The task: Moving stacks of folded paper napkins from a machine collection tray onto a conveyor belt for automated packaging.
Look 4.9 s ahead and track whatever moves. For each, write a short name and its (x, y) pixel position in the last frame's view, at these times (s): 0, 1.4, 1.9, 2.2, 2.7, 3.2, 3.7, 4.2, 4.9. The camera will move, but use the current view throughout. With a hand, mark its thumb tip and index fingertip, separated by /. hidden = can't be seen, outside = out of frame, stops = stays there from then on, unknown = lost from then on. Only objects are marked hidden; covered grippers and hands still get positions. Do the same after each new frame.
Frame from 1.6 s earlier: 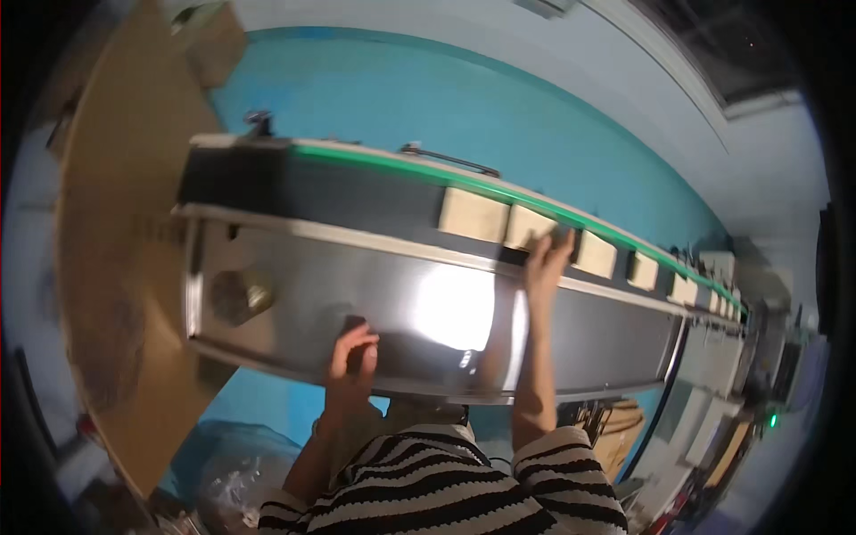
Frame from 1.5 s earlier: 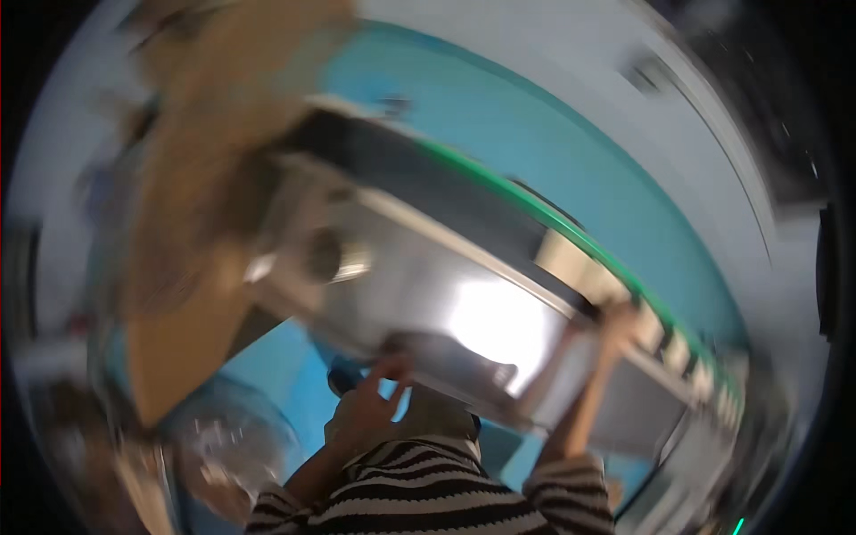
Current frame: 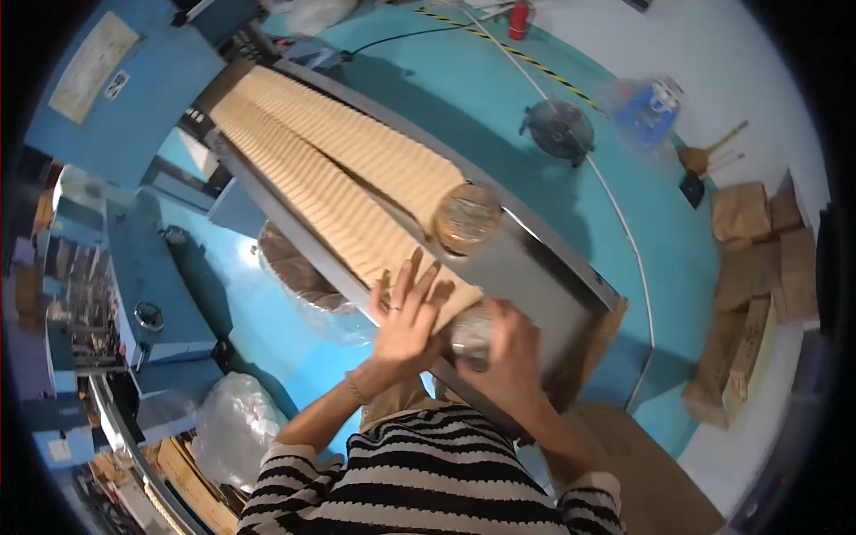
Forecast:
silvery tape-wrapped cylindrical weight: (472, 336) (578, 330) (578, 330) (567, 293) (318, 144) (305, 192) (299, 159) (299, 159) hidden
long row of folded tan napkins: (368, 241) (372, 236) (405, 270) (430, 277) (389, 296) (368, 302) (437, 288) (451, 296) outside
left hand: (429, 335)/(440, 299) (312, 166)/(290, 150) (361, 178)/(353, 163) (354, 219)/(345, 177) (366, 245)/(341, 194) (373, 267)/(345, 211) (346, 253)/(362, 182) (367, 276)/(389, 224) outside
right hand: (458, 361)/(487, 298) (435, 343)/(484, 314) (482, 344)/(517, 323) (555, 312)/(607, 286) (319, 160)/(336, 102) (277, 185)/(286, 149) (562, 390)/(641, 377) (478, 366)/(528, 336) outside

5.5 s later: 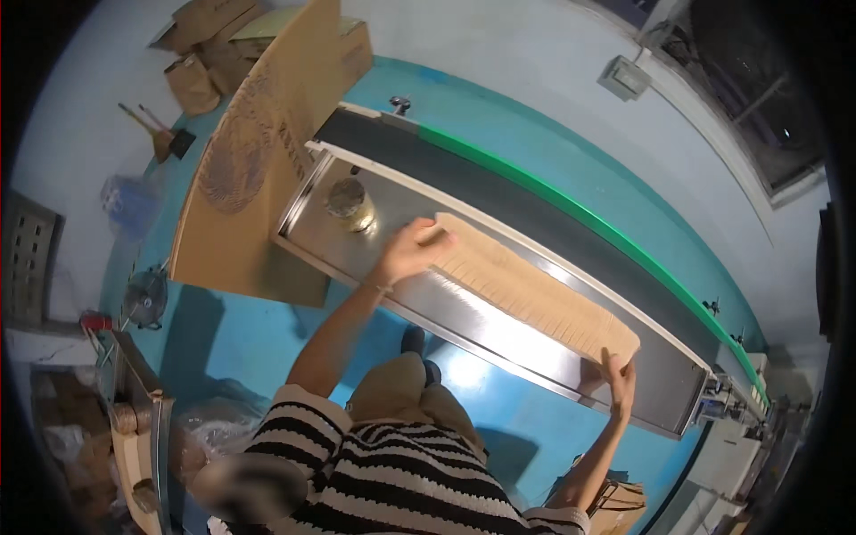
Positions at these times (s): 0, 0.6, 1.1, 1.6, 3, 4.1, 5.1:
long row of folded tan napkins: (532, 289) (488, 242) (510, 247) (493, 248) (487, 250) (493, 247) (469, 235)
small stack of tan napkins: hidden (602, 263) (678, 218) stops
small stack of tan napkins: hidden hidden hidden (580, 275) (671, 273) stops
small stack of tan napkins: hidden hidden hidden hidden (658, 173) (700, 191) (700, 191)
left hand: (450, 238)/(437, 230) (566, 280)/(582, 247) (577, 290)/(584, 260) (565, 282)/(580, 251) (546, 282)/(563, 248) (549, 280)/(564, 252) (524, 265)/(540, 237)
right hand: (613, 354)/(616, 346) (591, 277)/(579, 283) (603, 266)/(596, 274) (573, 282)/(569, 283) (568, 273)/(558, 279) (581, 261)/(574, 268) (539, 248)/(540, 253)

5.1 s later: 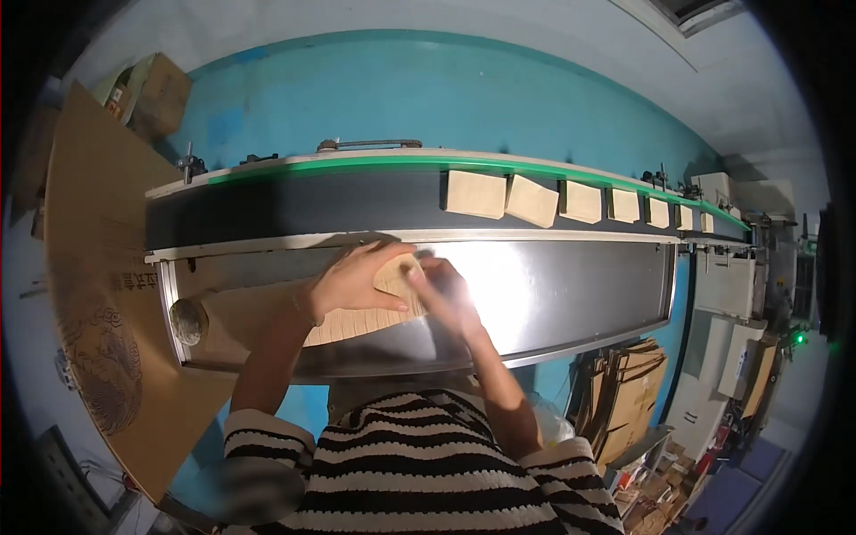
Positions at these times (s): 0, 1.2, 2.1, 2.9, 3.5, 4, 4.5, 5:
long row of folded tan napkins: (321, 314) (310, 305) (289, 309) (277, 313) (269, 309) (258, 311) stops
small stack of tan napkins: (401, 277) (573, 227) (573, 227) (573, 227) (573, 227) hidden hidden hidden
small stack of tan napkins: hidden (379, 276) (508, 215) (508, 215) (508, 215) (508, 215) hidden hidden
small stack of tan napkins: hidden hidden hidden (276, 295) (442, 204) stops
small stack of tan napkins: hidden hidden hidden hidden (220, 302) (335, 210) stops
small stack of tan napkins: hidden hidden hidden hidden hidden (215, 294) (325, 203) (325, 203)
small stack of tan napkins: hidden hidden hidden hidden hidden hidden (209, 302) (349, 250)
left hand: (404, 308)/(410, 253) (378, 304)/(384, 249) (355, 305)/(359, 245) (337, 311)/(337, 259) (323, 305)/(325, 250) (311, 293)/(309, 242) (303, 310)/(305, 255) (295, 312)/(294, 258)
right hand: (416, 267)/(424, 260) (401, 267)/(402, 264) (392, 249)/(394, 253) (374, 265)/(376, 264) (347, 266)/(345, 271) (312, 260)/(325, 263) (313, 273)/(327, 273) (299, 278)/(316, 278)

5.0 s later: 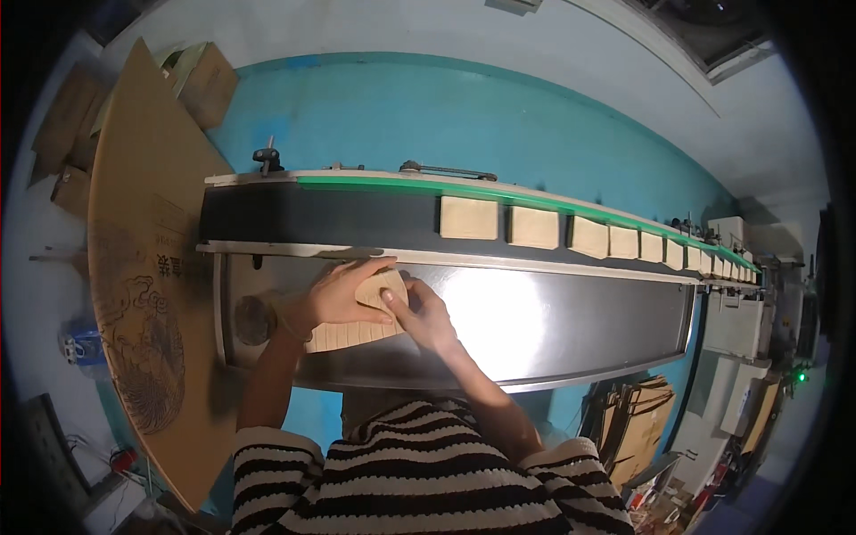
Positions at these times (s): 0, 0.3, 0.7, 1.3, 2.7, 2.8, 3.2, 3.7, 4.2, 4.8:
long row of folded tan napkins: (348, 321) (342, 319) (332, 315) (327, 312) (307, 323) (307, 323) (308, 323) (301, 321) stops
small stack of tan napkins: (384, 290) (384, 288) (358, 287) (512, 259) stops
small stack of tan napkins: hidden hidden hidden (380, 289) (488, 225) stops
small stack of tan napkins: hidden hidden hidden hidden (285, 299) (277, 299) (406, 266) stops
small stack of tan napkins: hidden hidden hidden hidden hidden hidden hidden (262, 308) (298, 268) (298, 268)
small stack of tan napkins: hidden hidden hidden hidden hidden hidden hidden hidden (278, 315) (536, 272)
left hand: (389, 320)/(391, 269) (383, 320)/(389, 264) (379, 313)/(382, 263) (360, 320)/(367, 264) (346, 322)/(351, 266) (344, 322)/(348, 266) (342, 322)/(346, 274) (332, 320)/(336, 269) (320, 325)/(326, 279) (268, 358)/(247, 358)
right hand: (393, 289)/(402, 291) (398, 290)/(400, 291) (399, 290)/(399, 288) (389, 284)/(387, 289) (366, 276)/(371, 282) (352, 283)/(362, 287) (384, 263)/(380, 272) (353, 293)/(353, 292) (343, 288)/(344, 290) (329, 295)/(329, 295)

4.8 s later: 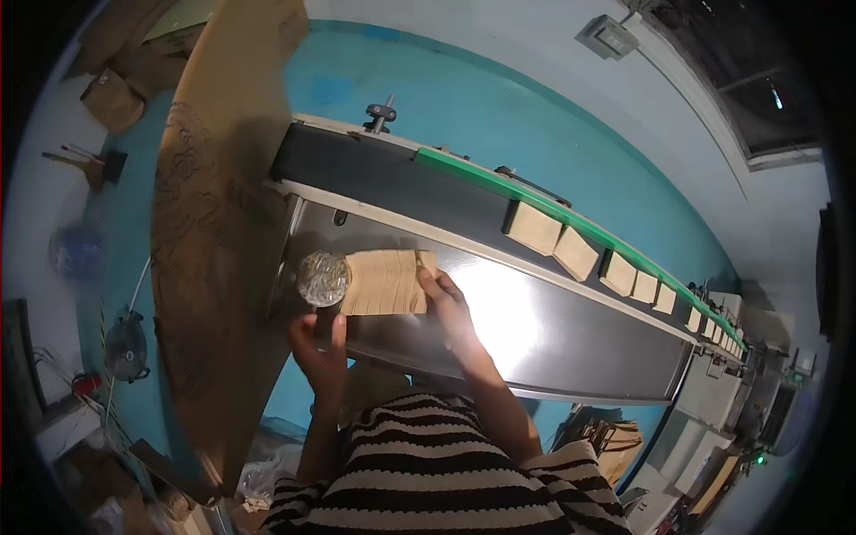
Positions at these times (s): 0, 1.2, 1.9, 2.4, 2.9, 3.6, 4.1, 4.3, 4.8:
long row of folded tan napkins: (385, 282) (427, 275) (421, 264) (417, 257) hidden hidden hidden hidden hidden
small stack of tan napkins: (425, 276) (672, 265) (672, 265) (672, 265) (672, 265) hidden hidden hidden hidden
small stack of tan napkins: hidden (470, 275) (668, 298) stops
small stack of tan napkins: hidden hidden (463, 267) (645, 285) stops
small stack of tan napkins: hidden hidden hidden (413, 256) (439, 232) (463, 266) (473, 205) (463, 198) (463, 198)
small stack of tan napkins: hidden hidden hidden (434, 257) (480, 254) (504, 292) (528, 343) (511, 332) (502, 307)
left hand: (340, 319)/(313, 314) (438, 289)/(394, 246) (430, 282)/(403, 249) (427, 280)/(407, 245) (429, 253)/(430, 229) (444, 271)/(442, 252) (476, 231)/(464, 211) (513, 333)/(511, 319) (495, 313)/(484, 289)
right hand: (425, 269)/(415, 269) (448, 259)/(450, 263) (441, 265)/(432, 266) (431, 257)/(422, 260) (465, 265)/(467, 256) (493, 302)/(528, 290) (545, 347)/(550, 335) (535, 337)/(537, 322) (508, 311)/(520, 295)

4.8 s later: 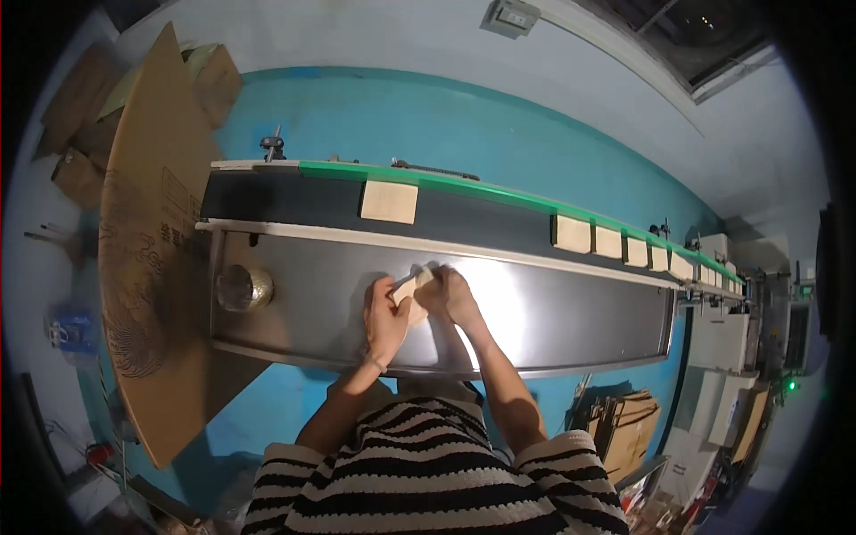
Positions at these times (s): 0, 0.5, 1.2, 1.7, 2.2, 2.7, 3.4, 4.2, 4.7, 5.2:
small stack of tan napkins: (416, 293) (529, 222) hidden hidden hidden hidden hidden hidden hidden hidden
left hand: (409, 300)/(392, 279) (383, 348)/(369, 333) outside outside outside outside outside outside outside outside
right hand: (423, 295)/(436, 277) (519, 250)/(532, 243) outside outside outside outside (167, 531)/(151, 513) outside outside outside

